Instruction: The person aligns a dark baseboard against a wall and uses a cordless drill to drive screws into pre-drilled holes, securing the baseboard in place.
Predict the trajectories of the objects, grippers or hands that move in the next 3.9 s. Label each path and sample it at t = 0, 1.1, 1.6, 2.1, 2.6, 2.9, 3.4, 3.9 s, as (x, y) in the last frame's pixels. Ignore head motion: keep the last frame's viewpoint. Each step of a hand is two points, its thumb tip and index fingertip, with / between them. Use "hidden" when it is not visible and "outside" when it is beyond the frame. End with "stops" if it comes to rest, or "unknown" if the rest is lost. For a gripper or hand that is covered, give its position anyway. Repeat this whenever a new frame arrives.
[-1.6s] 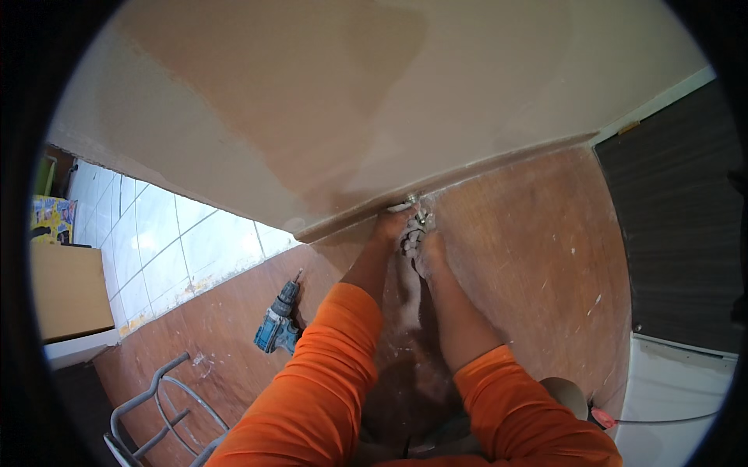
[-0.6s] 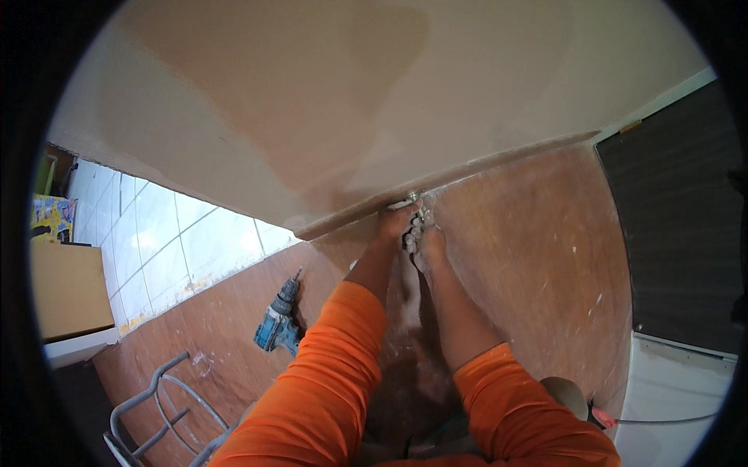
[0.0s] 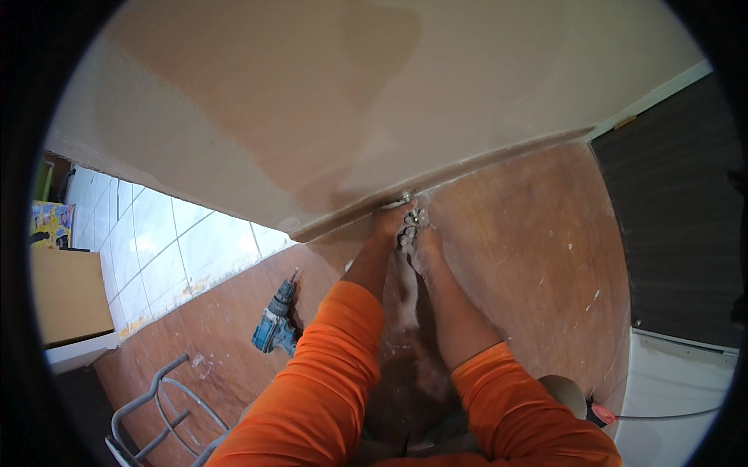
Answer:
left hand: (415, 204)/(406, 200) (414, 204)/(402, 198) (414, 204)/(403, 199) (414, 204)/(399, 198) (413, 205)/(398, 198) (415, 204)/(399, 198) (413, 204)/(399, 199) (399, 200)/(399, 207)
right hand: (420, 218)/(405, 226) (420, 216)/(408, 224) (417, 223)/(409, 225) (419, 221)/(407, 226) (417, 223)/(405, 229) (418, 222)/(406, 230) (415, 229)/(408, 232) (462, 231)/(464, 241)

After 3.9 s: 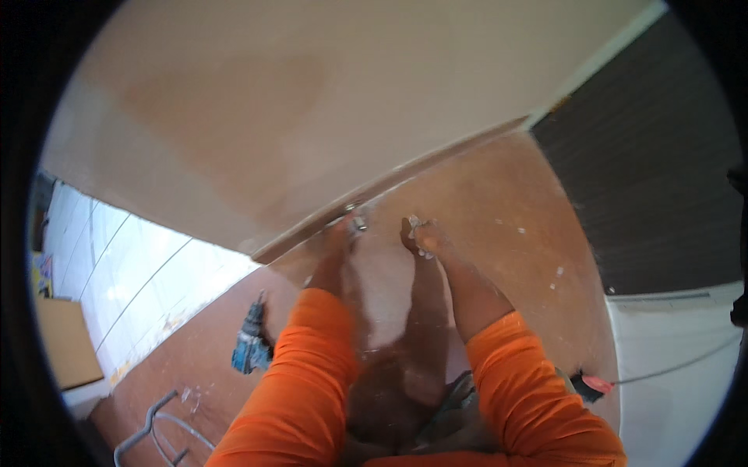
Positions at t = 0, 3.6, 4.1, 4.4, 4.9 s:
dark wood-grain door: (652, 166) (561, 129) (549, 116) (560, 122) (558, 120)
metal door stopper body: (359, 222) (346, 231) stops
left hand: (349, 213)/(351, 219) (536, 148)/(513, 15) (530, 126)/(503, 12) (570, 158)/(531, 23) (348, 168)/(356, 161)

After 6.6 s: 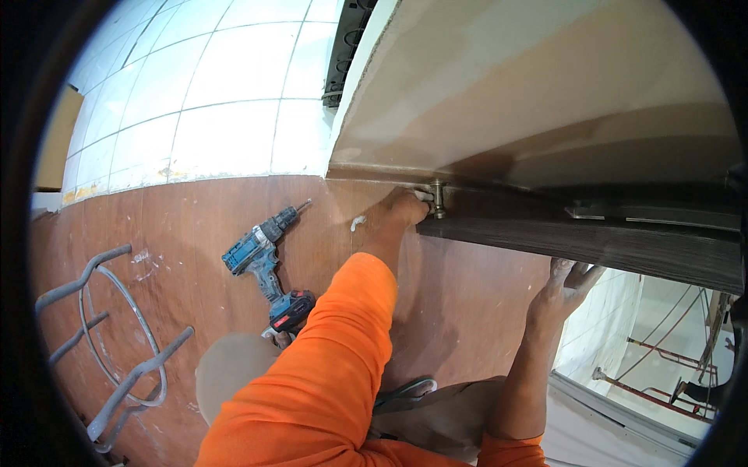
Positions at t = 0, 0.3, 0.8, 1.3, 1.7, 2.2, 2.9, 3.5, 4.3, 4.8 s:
dark wood-grain door: (596, 243) (595, 243) (590, 238) (597, 245) (595, 268) (592, 242) (596, 243) (598, 249) (596, 246) (593, 242)
right hand: (568, 252)/(600, 239) (568, 257)/(602, 248) (567, 254)/(595, 244) (582, 273)/(599, 258) (580, 294)/(570, 260) (583, 263)/(580, 238) (577, 267)/(579, 242) (574, 268)/(575, 248) (574, 262)/(576, 242) (570, 254)/(579, 241)

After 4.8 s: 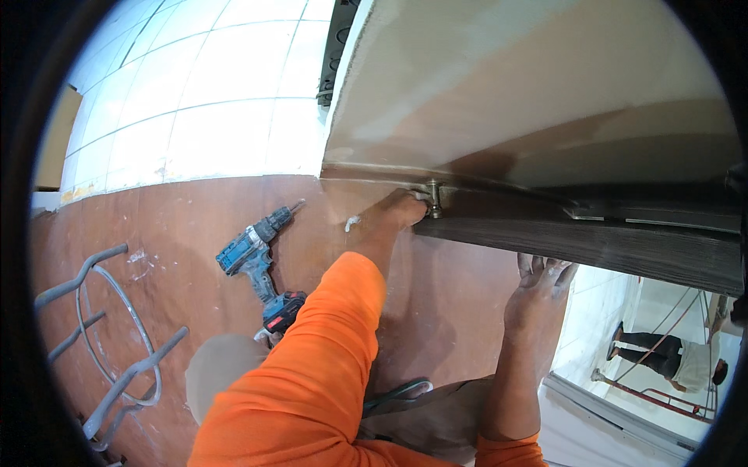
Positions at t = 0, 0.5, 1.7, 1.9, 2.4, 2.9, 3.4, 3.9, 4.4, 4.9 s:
dark wood-grain door: (591, 243) (591, 241) (599, 264) (604, 270) (613, 272) stops
left hand: (417, 207)/(413, 204) (422, 203)/(422, 204) (444, 208)/(426, 207) (441, 202)/(422, 205) (441, 202)/(419, 206) (438, 200)/(428, 202) (444, 204)/(418, 200) (444, 204)/(425, 204) (443, 206)/(418, 205) (446, 205)/(415, 204)
right hand: (568, 255)/(577, 242) (575, 266)/(575, 244) (565, 283)/(568, 258) (564, 288)/(565, 264) (560, 291)/(569, 260) (562, 286)/(572, 255) (557, 277)/(567, 256) (564, 281)/(571, 251) (566, 282)/(568, 256) (571, 287)/(573, 251)

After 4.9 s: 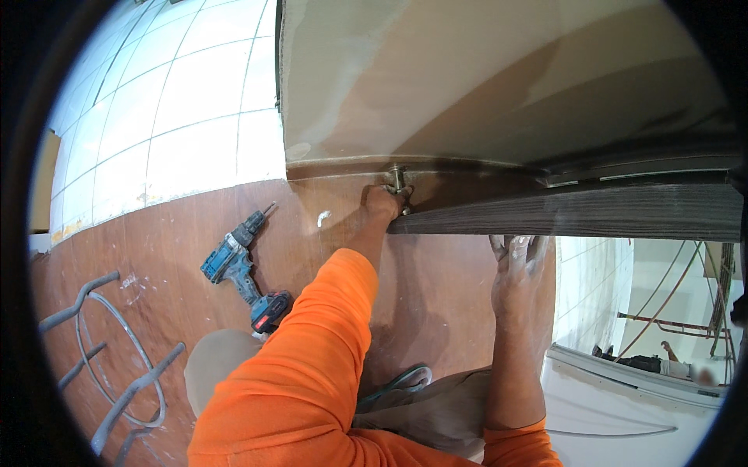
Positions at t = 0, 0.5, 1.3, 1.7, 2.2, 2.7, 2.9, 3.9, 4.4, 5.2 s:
metal door stopper body: (399, 182) (399, 182) (400, 186) (402, 188) (403, 189) (400, 186) (397, 183) (398, 183) (401, 190) (381, 202)
left hand: (414, 190)/(386, 195) (409, 191)/(388, 192) (407, 188)/(396, 186) (405, 191)/(394, 188) (405, 189)/(395, 190) (409, 183)/(401, 181) (405, 184)/(391, 186) (412, 187)/(387, 187) (400, 192)/(403, 190) (383, 208)/(373, 203)

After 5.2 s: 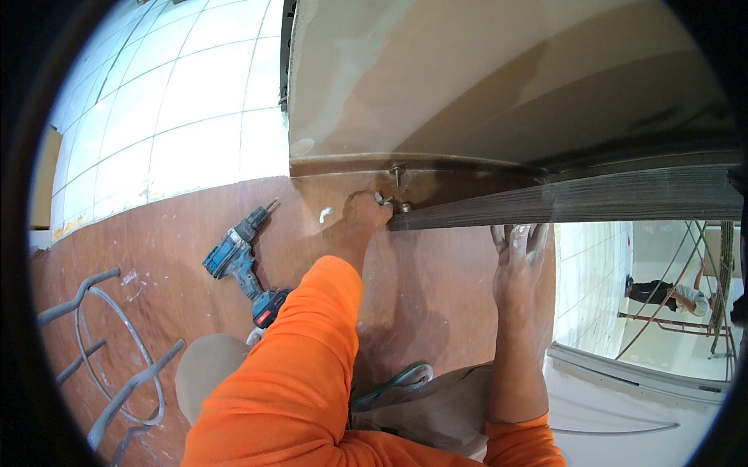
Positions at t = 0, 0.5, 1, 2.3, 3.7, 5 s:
dark wood-grain door: (580, 200) (578, 200) (575, 201) (577, 207) (575, 206) (559, 192)
metal door stopper body: (382, 200) (366, 189) (392, 192) (401, 202) (401, 202) (403, 189)
left hand: (384, 205)/(374, 201) (373, 191)/(365, 186) (393, 185)/(391, 180) (393, 203)/(397, 198) (395, 205)/(392, 200) (394, 185)/(387, 189)

